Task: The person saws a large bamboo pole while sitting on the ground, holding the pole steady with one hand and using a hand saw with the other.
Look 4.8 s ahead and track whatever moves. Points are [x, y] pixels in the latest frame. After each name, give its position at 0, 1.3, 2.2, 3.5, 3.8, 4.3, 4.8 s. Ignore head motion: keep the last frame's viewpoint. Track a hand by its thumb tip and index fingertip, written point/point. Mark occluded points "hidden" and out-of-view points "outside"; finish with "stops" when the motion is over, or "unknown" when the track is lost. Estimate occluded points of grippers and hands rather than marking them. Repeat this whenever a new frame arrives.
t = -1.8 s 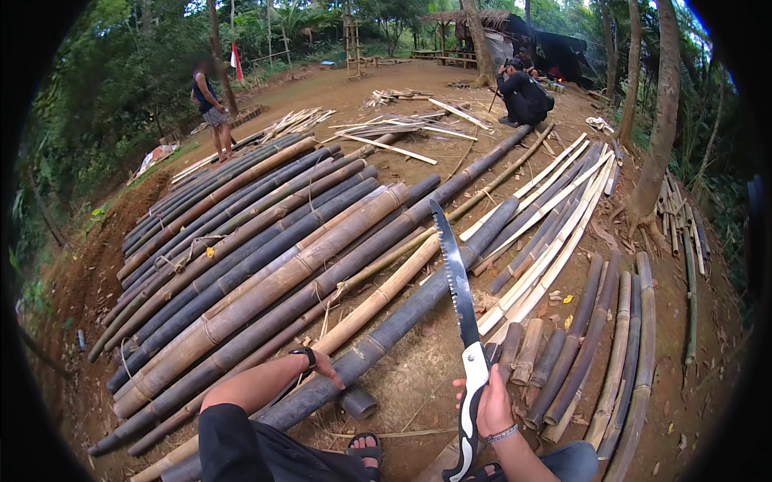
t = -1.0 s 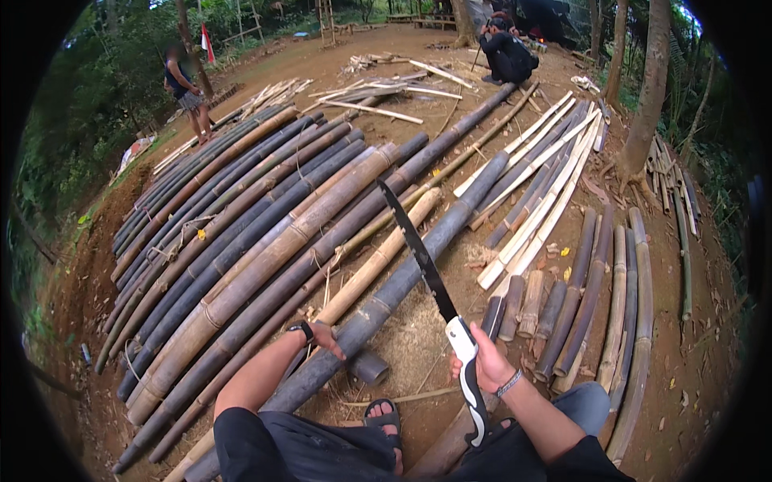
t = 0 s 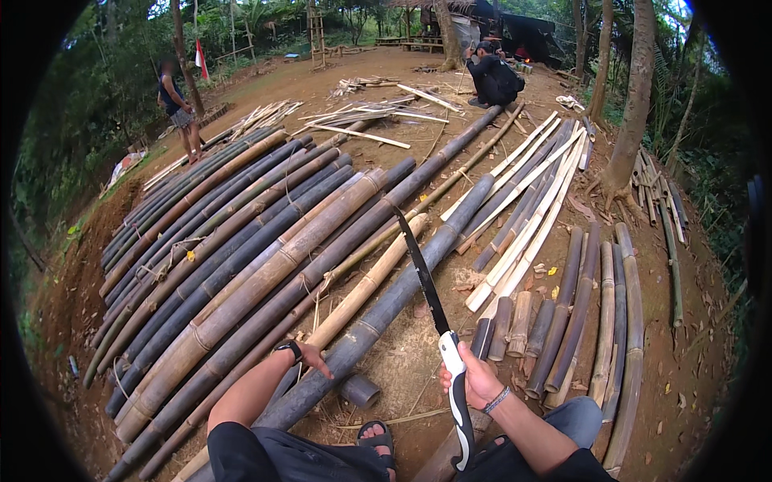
hand saw with white and black handle: [442, 325] [458, 321] [447, 323] [451, 327] [454, 326] [444, 327] [455, 326]
right hand: [462, 342]/[441, 367] [478, 338]/[459, 350] [463, 344]/[448, 357] [469, 342]/[448, 362] [475, 340]/[456, 359] [464, 347]/[443, 362] [472, 341]/[451, 359]

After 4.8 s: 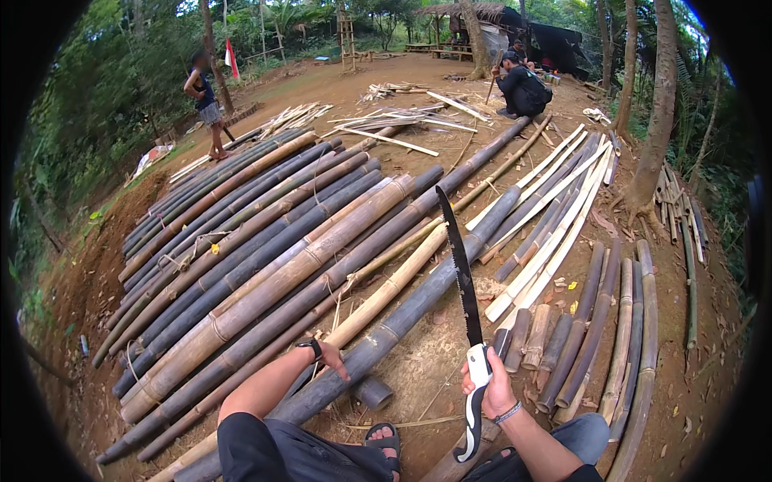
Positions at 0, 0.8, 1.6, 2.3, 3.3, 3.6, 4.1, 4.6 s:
hand saw with white and black handle: [474, 333] [474, 330] [465, 335] [459, 338] [459, 334] [461, 335] stops

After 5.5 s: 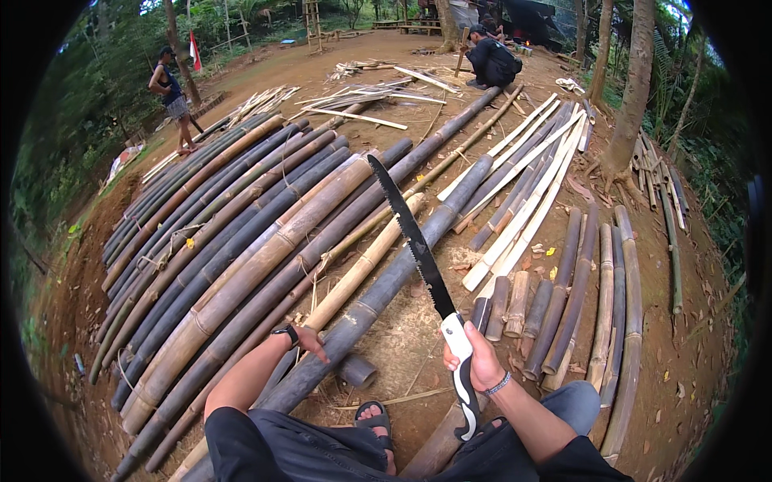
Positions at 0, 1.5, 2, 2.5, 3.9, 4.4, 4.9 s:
hand saw with white and black handle: [443, 302] [448, 300] [457, 295] [452, 317] [394, 341] [404, 355] [393, 351]
large dark grey bamboo pole: [367, 307] [367, 308] [368, 310] [360, 316] [361, 321] stops
left hand: [328, 363]/[321, 344] [330, 362]/[323, 346] [332, 366]/[325, 344] [341, 376]/[323, 343] [362, 349]/[326, 326] [362, 347]/[329, 331] [362, 347]/[334, 330]
right hand: [469, 320]/[440, 334] [473, 314]/[441, 328] [481, 311]/[450, 324] [464, 358]/[471, 341] [403, 367]/[412, 361] [413, 378]/[423, 375] [406, 373]/[415, 368]

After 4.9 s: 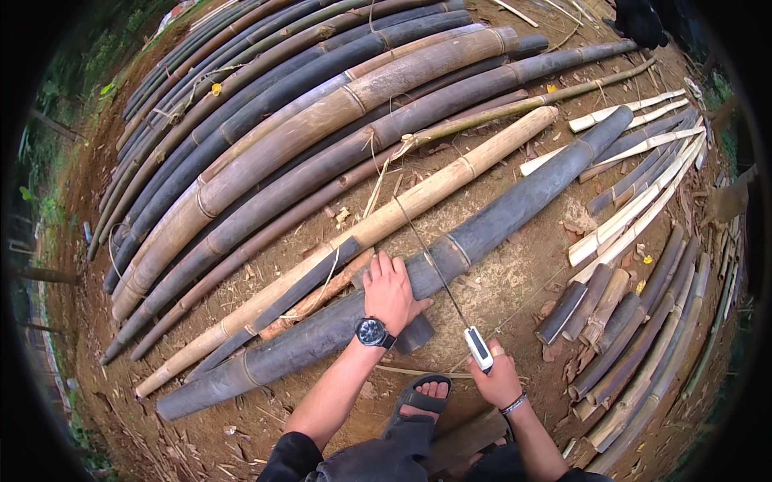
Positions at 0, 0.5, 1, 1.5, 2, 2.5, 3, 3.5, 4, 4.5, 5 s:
hand saw with white and black handle: [464, 319] [469, 306] [470, 317] [487, 359] [465, 300] [474, 326] [466, 312] [479, 344] [467, 320] [482, 345] [485, 347]
right hand: [471, 360]/[483, 354] [482, 348]/[492, 344] [484, 361]/[492, 357] [488, 388]/[496, 382] [475, 349]/[482, 342] [482, 365]/[490, 361] [483, 361]/[489, 356] [493, 385]/[498, 378] [484, 368]/[488, 356] [492, 387]/[498, 380] [498, 406]/[515, 383]

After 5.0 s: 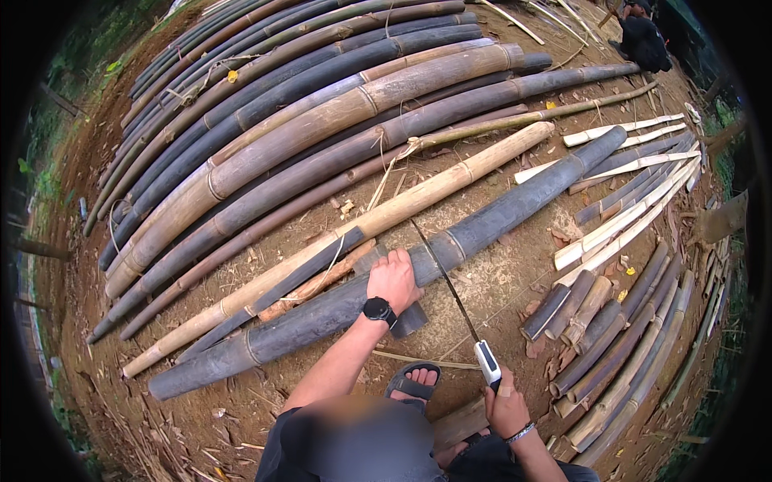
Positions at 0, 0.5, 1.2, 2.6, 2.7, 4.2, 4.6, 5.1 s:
hand saw with white and black handle: [474, 334] [460, 305] [458, 317] [514, 327] [516, 326] [557, 311] [549, 316] [546, 316]
large dark grey bamboo pole: [435, 255] [435, 255] [433, 255] [426, 253] [425, 251] [429, 259] [421, 269] [419, 267]
left hand: [417, 287]/[400, 261] [418, 288]/[398, 261] [415, 286]/[396, 261] [404, 292]/[370, 257] [403, 293]/[369, 257] [397, 299]/[380, 259] [389, 310]/[371, 272] [393, 306]/[369, 269]
right hand: [485, 390]/[501, 369] [473, 362]/[489, 345] [476, 374]/[484, 357] [525, 380]/[518, 376] [527, 380]/[520, 374] [555, 368]/[552, 351] [551, 368]/[543, 354] [550, 366]/[537, 356]

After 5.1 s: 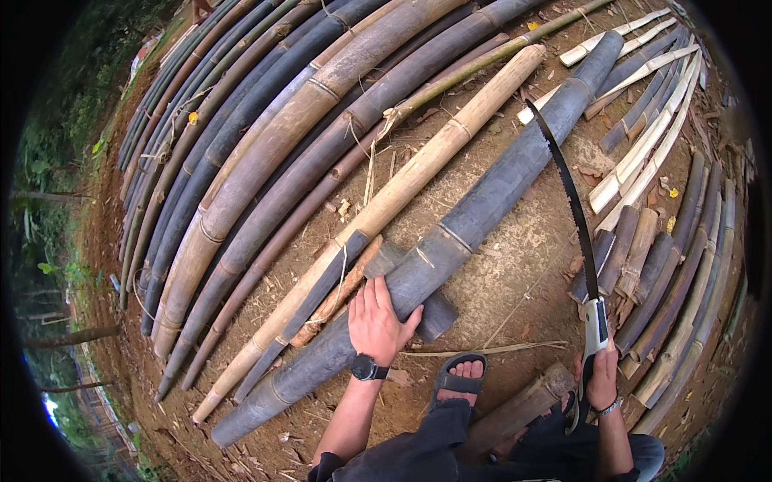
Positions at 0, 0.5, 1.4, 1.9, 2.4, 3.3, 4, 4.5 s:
hand saw with white and black handle: [592, 283] [595, 284] [559, 260] stops
large dark grey bamboo pole: [434, 257] [433, 255] [437, 253] [444, 250] [446, 264] [455, 266] stops
short dark bamboo offcut: [431, 311] [431, 311] [431, 311] [431, 311] [431, 311] [431, 311] [393, 347] [395, 352]
left hand: [416, 308]/[378, 276] [416, 308]/[375, 274] [410, 316]/[370, 283] [396, 329]/[367, 285] [393, 334]/[370, 293] [404, 324]/[379, 280] [382, 332]/[367, 291] [397, 335]/[371, 298]
right hand: [603, 347]/[588, 332] [603, 346]/[592, 334] [541, 310]/[559, 291] [479, 197]/[478, 200] [499, 215]/[506, 210] [477, 298]/[483, 275] [388, 369]/[418, 338] [534, 252]/[532, 254]

